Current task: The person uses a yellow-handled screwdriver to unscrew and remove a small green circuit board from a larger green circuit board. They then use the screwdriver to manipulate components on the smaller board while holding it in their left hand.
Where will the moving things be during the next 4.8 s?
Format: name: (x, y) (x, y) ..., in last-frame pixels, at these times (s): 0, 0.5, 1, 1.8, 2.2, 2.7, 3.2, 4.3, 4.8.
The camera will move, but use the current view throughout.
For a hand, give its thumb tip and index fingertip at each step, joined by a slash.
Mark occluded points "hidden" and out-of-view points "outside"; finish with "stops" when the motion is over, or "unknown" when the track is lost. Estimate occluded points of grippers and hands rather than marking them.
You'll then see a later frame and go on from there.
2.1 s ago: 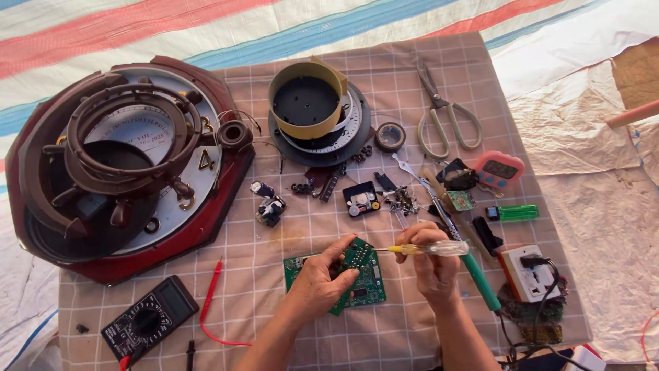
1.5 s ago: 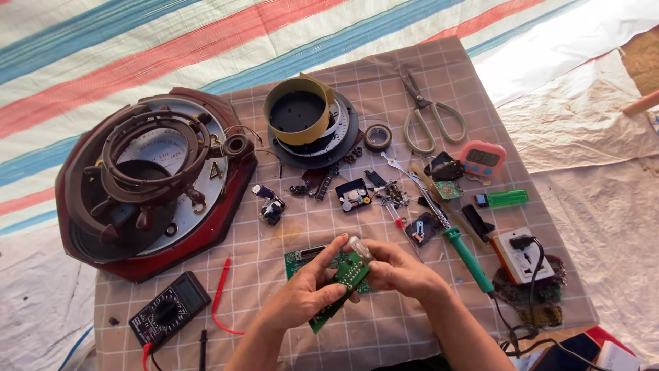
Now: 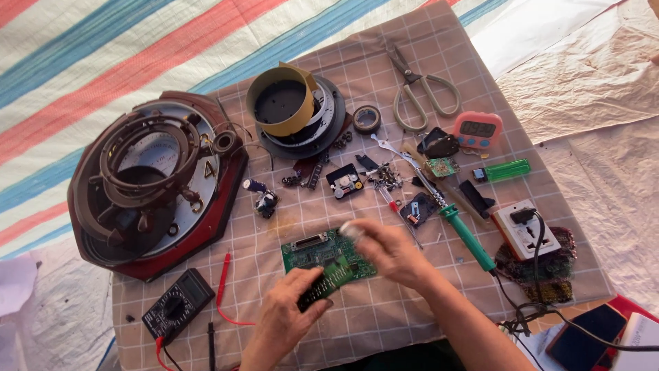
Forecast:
yellow clear-handled screwdriver: (351, 233) (382, 280) (375, 278) (350, 276) (343, 276) (341, 275) (344, 276) (348, 275) (349, 277)
small narrow green circuit board: (325, 282) (341, 294) (341, 294) stops
left hand: (331, 301)/(323, 270) (338, 302)/(331, 281) (339, 305)/(332, 283) (342, 307)/(334, 282) (340, 306)/(334, 281) (338, 304)/(333, 282) (340, 305)/(334, 283) (342, 307)/(334, 283) (346, 309)/(337, 280)
right hand: (358, 244)/(346, 231) (386, 283)/(385, 274) (378, 283)/(374, 271) (353, 286)/(355, 269) (354, 280)/(350, 279) (356, 278)/(350, 281) (356, 279)/(350, 279) (356, 272)/(356, 273) (354, 284)/(356, 280)

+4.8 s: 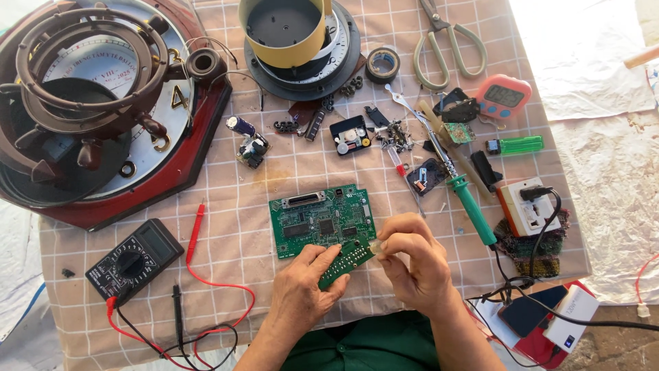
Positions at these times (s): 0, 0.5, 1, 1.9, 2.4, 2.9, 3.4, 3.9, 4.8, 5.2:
yellow clear-handled screwdriver: (378, 247) (374, 267) (369, 266) (368, 288) (368, 283) (363, 289) (365, 278) (368, 270) (380, 253) (371, 262)
left hand: (344, 276)/(338, 245) (344, 275)/(338, 245) (344, 275)/(336, 245) (343, 275)/(337, 245) (345, 277)/(337, 245) (344, 275)/(338, 245) (345, 275)/(338, 245) (345, 275)/(338, 244) (321, 275)/(328, 254) (321, 273)/(326, 251)
right hand: (386, 256)/(385, 251) (395, 276)/(382, 277) (388, 277)/(376, 279) (363, 299)/(359, 285) (370, 291)/(369, 278) (374, 293)/(354, 287) (372, 285)/(359, 267) (386, 286)/(367, 284) (394, 263)/(389, 262) (386, 278)/(381, 275)

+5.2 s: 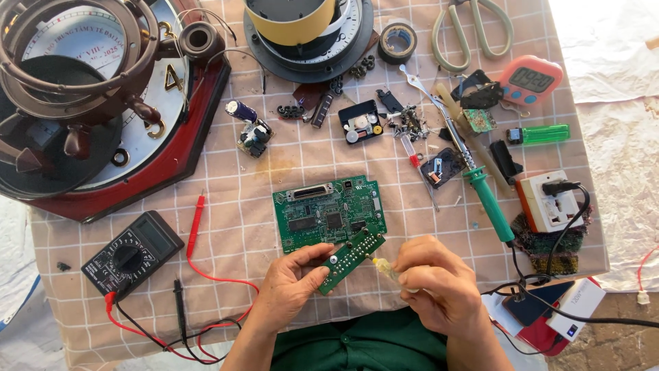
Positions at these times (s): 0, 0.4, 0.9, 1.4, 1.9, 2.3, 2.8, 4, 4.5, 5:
yellow clear-handled screwdriver: (389, 270) (395, 268) (400, 265) (365, 290) (357, 296) (352, 295) (344, 295) (354, 299) (414, 203) (406, 208)
small narrow green circuit board: (350, 260) (349, 260) (350, 259) (352, 259) (350, 259) (349, 260) (350, 260) (336, 274) (362, 201) (354, 196)
left hand: (329, 271)/(334, 248) (328, 270)/(333, 247) (329, 270)/(333, 247) (330, 270)/(335, 247) (329, 271)/(336, 248) (329, 271)/(336, 250) (329, 271)/(336, 249) (328, 271)/(332, 254) (353, 203)/(357, 189) (354, 202)/(356, 187)
right hand: (407, 289)/(400, 283) (412, 283)/(406, 285) (418, 274)/(411, 272) (395, 306)/(374, 311) (383, 304)/(364, 314) (376, 307)/(359, 314) (366, 311)/(356, 314) (359, 325)/(337, 311) (430, 208)/(404, 192) (429, 210)/(397, 198)

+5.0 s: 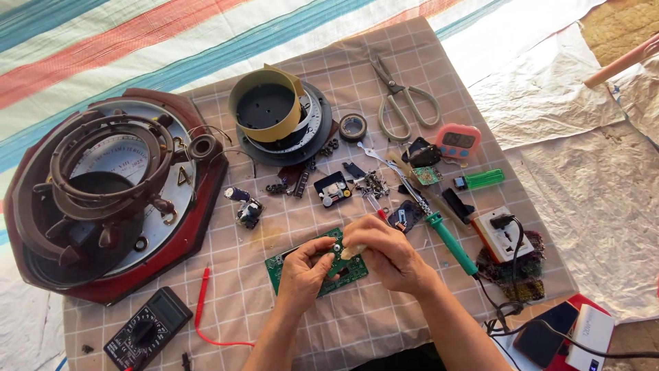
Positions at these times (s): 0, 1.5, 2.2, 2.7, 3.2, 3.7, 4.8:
yellow clear-handled screwdriver: (351, 251) (370, 275) (366, 272) (357, 262) (383, 247) (399, 249) (389, 253)
small narrow green circuit board: (334, 250) (347, 250) (347, 246) (343, 248) (343, 254) (353, 286) (346, 289)
left hand: (334, 256)/(335, 242) (331, 257)/(335, 242) (332, 257)/(334, 242) (332, 257)/(335, 241) (328, 260)/(335, 249) (332, 292)/(338, 270) (287, 255)/(288, 244)
right hand: (366, 250)/(346, 244) (368, 279)/(368, 266) (363, 277)/(363, 266) (353, 267)/(356, 246) (375, 244)/(385, 232) (399, 250)/(405, 225) (388, 258)/(388, 232)

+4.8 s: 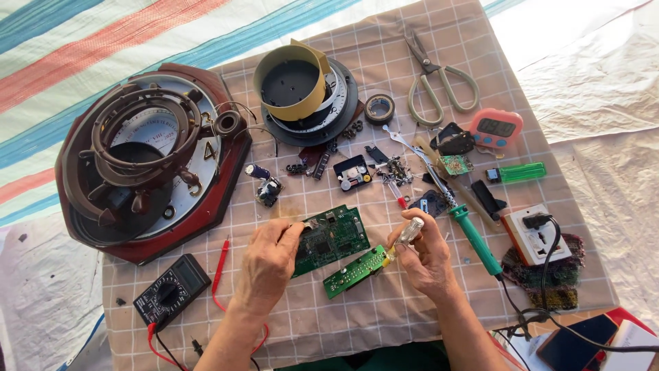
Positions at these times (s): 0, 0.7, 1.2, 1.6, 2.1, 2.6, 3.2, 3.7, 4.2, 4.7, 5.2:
yellow clear-handled screwdriver: (402, 240) (401, 241) (383, 256) (358, 278) (350, 281) (337, 284) (318, 293) (321, 301) (325, 302) (329, 303) (377, 267)
small narrow green circuit board: (356, 271) (356, 271) (351, 268) (350, 271) (350, 269) (350, 271) (349, 275) (367, 264) (369, 260) (370, 263) (355, 274)
large green circuit board: (325, 240) (291, 204) (286, 205) stops
left hand: (298, 232)/(300, 222) (266, 205)/(261, 189) (346, 295)/(328, 264) (344, 294)/(335, 270) (341, 289)/(334, 270) (339, 290)/(333, 275) (340, 297)/(336, 272) (349, 300)/(343, 269) (343, 294)/(339, 278) (348, 300)/(342, 277) (347, 299)/(341, 270)
right hand: (401, 246)/(402, 219) (402, 242)/(403, 215) (379, 262)/(383, 236) (356, 285)/(355, 266) (350, 285)/(350, 268) (346, 286)/(335, 277) (321, 310)/(319, 293) (325, 314)/(321, 294) (336, 304)/(326, 301) (342, 300)/(329, 305) (347, 297)/(335, 289)

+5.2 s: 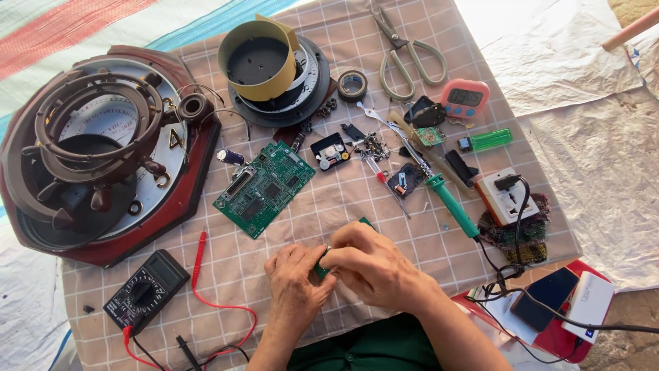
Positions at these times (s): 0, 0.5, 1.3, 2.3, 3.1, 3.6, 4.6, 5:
yellow clear-handled screwdriver: (363, 236) (394, 210) (379, 211) (366, 214) stops
black multimeter: (146, 292) (146, 292) (146, 292) (146, 292) (146, 292) (123, 303) (109, 291) (109, 291)
red test probe with lead: (199, 260) (199, 260) (199, 260) (199, 260) (199, 260) (199, 260) outside (144, 132)
black test probe with lead: (187, 352) (187, 352) hidden hidden (213, 236) (232, 246) (232, 246) hidden
left hand: (334, 275)/(326, 248) (335, 274)/(327, 252) (334, 279)/(323, 250) (248, 364)/(255, 354) (125, 248)/(144, 235) (213, 289)/(170, 255) outside (150, 144)/(132, 117)
right hand: (336, 267)/(323, 260) (423, 212)/(431, 215) (404, 211)/(410, 212) (392, 215)/(397, 216) (390, 220)/(393, 221) (388, 221)/(390, 222) (389, 219)/(391, 217) (386, 218)/(388, 216)

